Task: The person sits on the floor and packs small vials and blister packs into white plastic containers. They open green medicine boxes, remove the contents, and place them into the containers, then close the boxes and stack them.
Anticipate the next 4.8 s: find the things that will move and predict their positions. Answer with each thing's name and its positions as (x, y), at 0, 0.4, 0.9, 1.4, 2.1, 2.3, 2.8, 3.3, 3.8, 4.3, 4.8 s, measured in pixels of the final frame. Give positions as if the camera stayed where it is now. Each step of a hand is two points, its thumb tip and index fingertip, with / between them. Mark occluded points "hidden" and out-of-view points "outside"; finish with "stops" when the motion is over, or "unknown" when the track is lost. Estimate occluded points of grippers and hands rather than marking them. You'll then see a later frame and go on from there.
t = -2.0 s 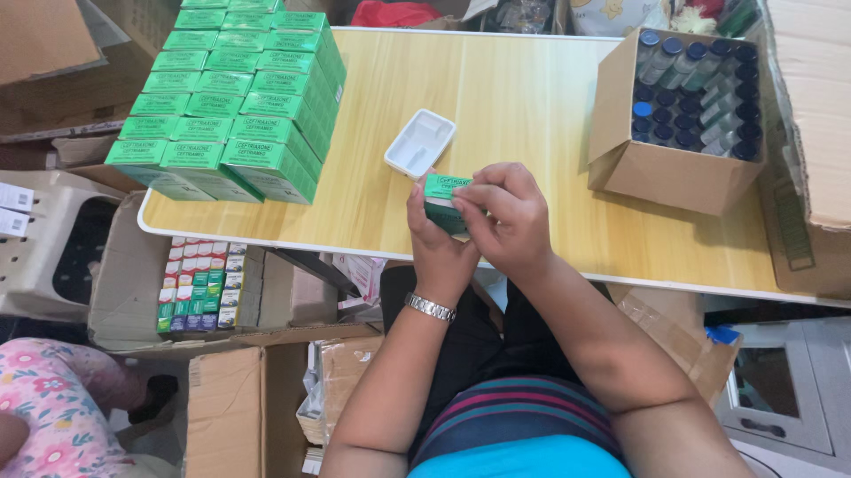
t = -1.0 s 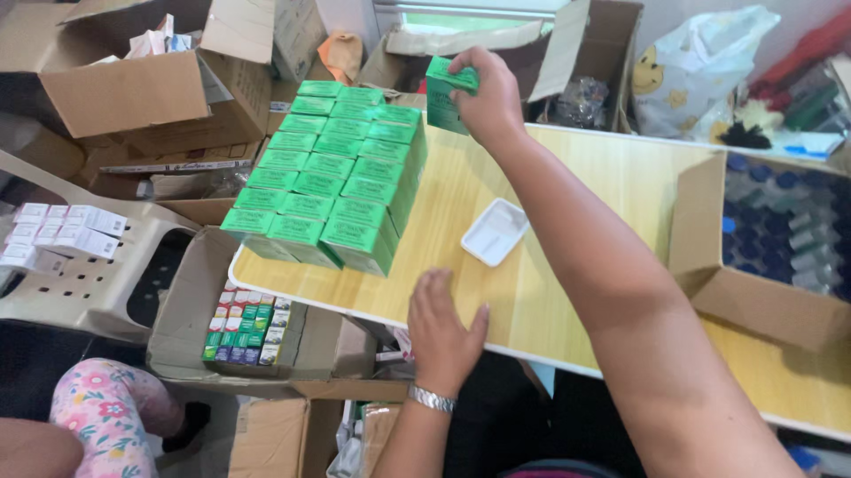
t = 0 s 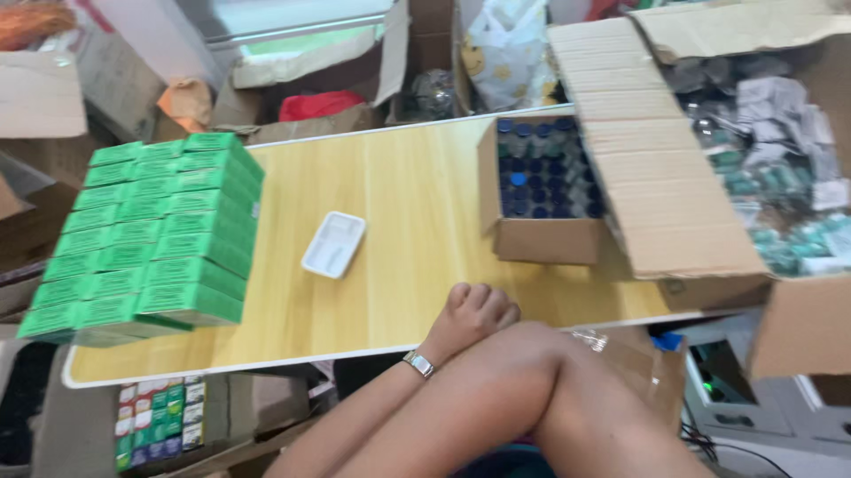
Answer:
stack of white plastic trays: (334, 244) (334, 244) (334, 244) (348, 223) (433, 241) (430, 244) (422, 244) (423, 241) (448, 198) (442, 210) (438, 214)
white plastic tray: hidden hidden hidden hidden hidden hidden hidden hidden (388, 220) (386, 191) (386, 191)
left hand: (505, 312)/(505, 311) (545, 299)/(538, 293) (528, 302)/(531, 299) (354, 257)/(336, 243) (413, 268)/(412, 256) (422, 261)/(421, 258) (415, 263)/(410, 259) (411, 263)/(406, 260) (384, 275)/(383, 259) (424, 243)/(416, 219) (433, 229)/(431, 221)
right hand: (266, 432)/(219, 433) (307, 436)/(267, 425) (345, 387)/(313, 364) (466, 211)/(473, 203) (427, 274)/(424, 207) (424, 285)/(418, 216) (422, 283)/(412, 227) (421, 285)/(423, 228) (437, 226)/(469, 178) (436, 249)/(452, 183) (431, 258)/(434, 195)

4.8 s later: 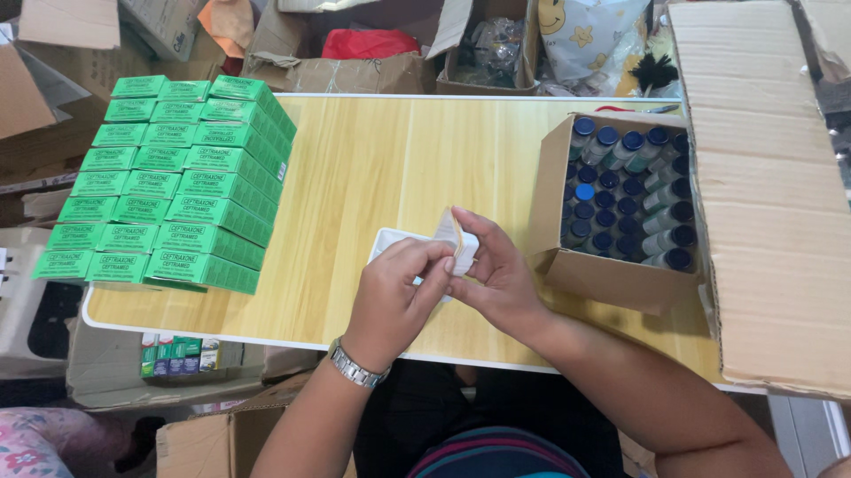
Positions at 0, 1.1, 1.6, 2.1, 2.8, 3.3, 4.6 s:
stack of white plastic trays: (457, 244) (443, 261) (424, 253) (325, 267) (380, 302) (357, 287) (322, 231)
white plastic tray: (394, 246) (394, 246) (394, 246) (394, 246) (394, 246) (403, 255) (392, 216)
white plastic tray: hidden hidden (460, 250) (442, 195) (423, 216) (425, 213) (459, 232)
left hand: (449, 263)/(449, 251) (451, 288)/(444, 281) (421, 283)/(412, 270) (349, 292)/(344, 283) (414, 319)/(385, 272) (448, 303)/(430, 270) (384, 271)/(373, 230)
right hand: (444, 285)/(456, 214) (451, 302)/(446, 250) (479, 264)/(480, 246) (462, 227)/(465, 213) (460, 263)/(449, 218) (452, 250)/(432, 226) (458, 281)/(452, 242)

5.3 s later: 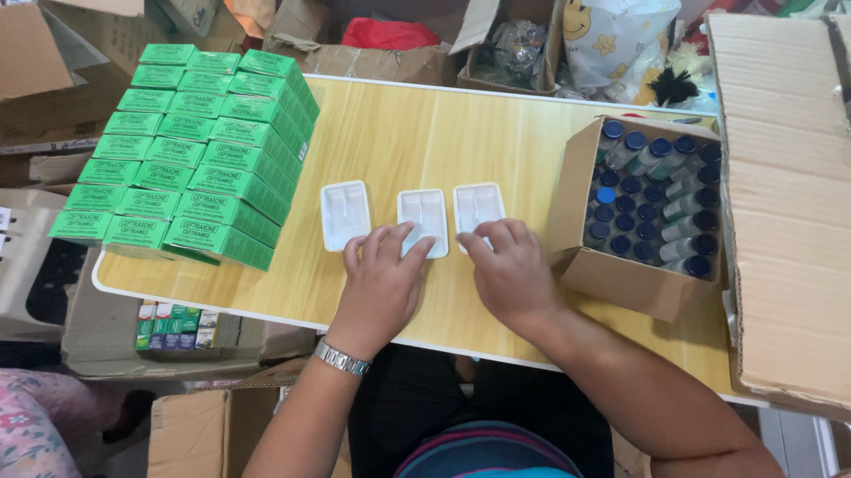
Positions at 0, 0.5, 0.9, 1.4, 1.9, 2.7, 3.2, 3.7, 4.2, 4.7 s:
white plastic tray: (423, 222) (438, 239) (439, 194) (415, 214) (411, 226) stops
white plastic tray: (479, 214) (476, 202) (477, 229) (469, 228) (471, 221) (480, 238) stops
glass vial with blue cap: hidden hidden hidden hidden hidden hidden hidden hidden (644, 192) (472, 248)
left hand: (414, 274)/(430, 241) (443, 218)/(445, 206) (459, 222)/(420, 221) (419, 256)/(413, 245) (387, 267)/(404, 249) (353, 282)/(353, 241) (459, 311)/(465, 294) (448, 303)/(456, 282) (455, 274)/(464, 260) (465, 279)/(462, 278)
right hand: (477, 258)/(462, 241) (453, 315)/(438, 308) (449, 298)/(435, 272) (465, 268)/(453, 245) (484, 259)/(474, 246) (473, 306)/(466, 297) (717, 226)/(701, 199) (665, 213)/(680, 195) (637, 213)/(655, 198) (473, 235)/(470, 226)

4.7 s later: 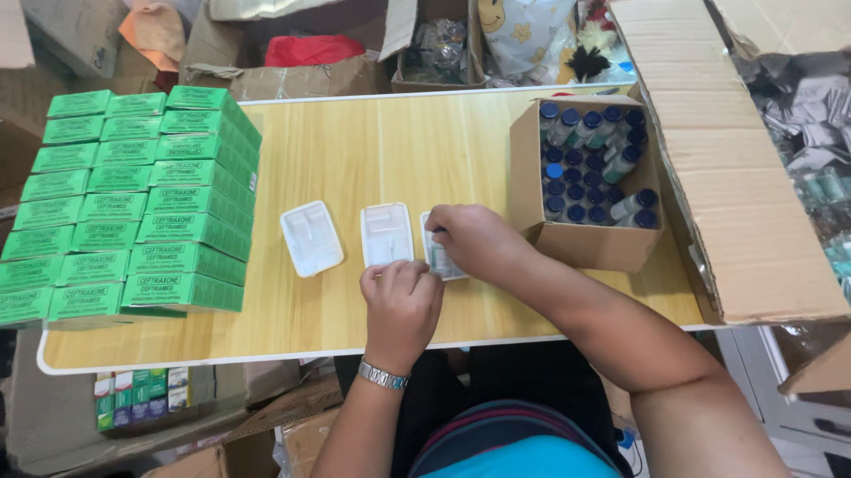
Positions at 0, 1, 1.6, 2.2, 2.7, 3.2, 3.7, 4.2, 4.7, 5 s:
glass ampoule with teal label: hidden hidden hidden outside (467, 262) (460, 255) (454, 250) (454, 250) (454, 250) hidden
folded paper leaflet: hidden hidden hidden hidden hidden hidden hidden hidden (843, 432) (443, 241)
right hand: (436, 237)/(431, 229) outside (781, 190)/(751, 155) outside (460, 287)/(458, 235) (444, 244)/(446, 210) outside outside (819, 363)/(833, 311) (458, 248)/(450, 218)

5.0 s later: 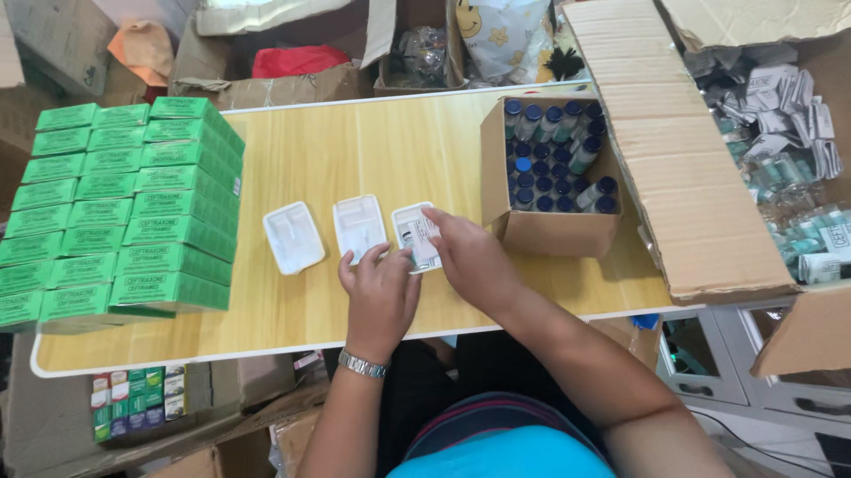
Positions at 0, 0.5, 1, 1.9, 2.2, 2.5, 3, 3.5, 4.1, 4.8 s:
green medicine box: hidden hidden hidden hidden hidden hidden outside (231, 459) (279, 439) (284, 455)
left hand: (416, 275)/(410, 264) (415, 276)/(418, 264) (314, 323)/(308, 323) outside outside outside outside outside/(227, 465) (296, 471)/(232, 439) outside/(239, 438)
right hand: (432, 241)/(424, 212) (421, 240)/(426, 206) (402, 250)/(408, 208) outside outside outside outside outside/(231, 414) outside/(272, 415) outside/(267, 436)

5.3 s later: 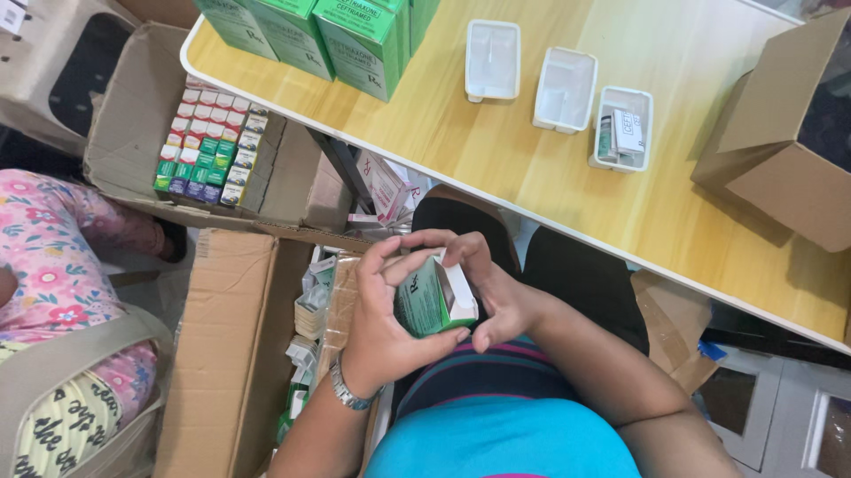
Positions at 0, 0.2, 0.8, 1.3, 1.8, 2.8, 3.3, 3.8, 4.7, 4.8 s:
white plastic tray: (622, 129) (622, 129) (622, 129) (622, 129) (617, 144) (545, 201) (563, 239) (543, 226) (514, 223) hidden
glass vial with blue cap: (606, 137) (606, 137) (606, 137) (606, 137) (597, 154) (527, 190) (543, 240) hidden hidden hidden
glass ampoule with teal label: hidden hidden hidden hidden (618, 169) (535, 222) (562, 267) hidden hidden hidden
folded paper leaflet: (629, 131) (629, 131) (629, 131) (629, 131) (622, 128) (575, 183) (588, 223) (557, 223) hidden hidden
green medicine box: (436, 295) (440, 297) (448, 297) (394, 259) (429, 233) (455, 259) (467, 276) (477, 272) (486, 280) (492, 275)
left hand: (459, 334)/(395, 240) (469, 336)/(401, 241) (472, 313)/(437, 257) (341, 231)/(387, 213) (377, 228)/(437, 229) (470, 301)/(404, 281) (472, 323)/(401, 281) (485, 318)/(423, 298) (497, 332)/(432, 287) (500, 328)/(440, 258)
right hand: (472, 345)/(439, 262) (480, 337)/(440, 273) (453, 279)/(414, 243) (628, 119)/(647, 45) (608, 155)/(640, 94) (546, 203)/(567, 170) (567, 248)/(580, 210) (531, 249)/(542, 192) (498, 256)/(513, 199) (488, 288)/(496, 202)

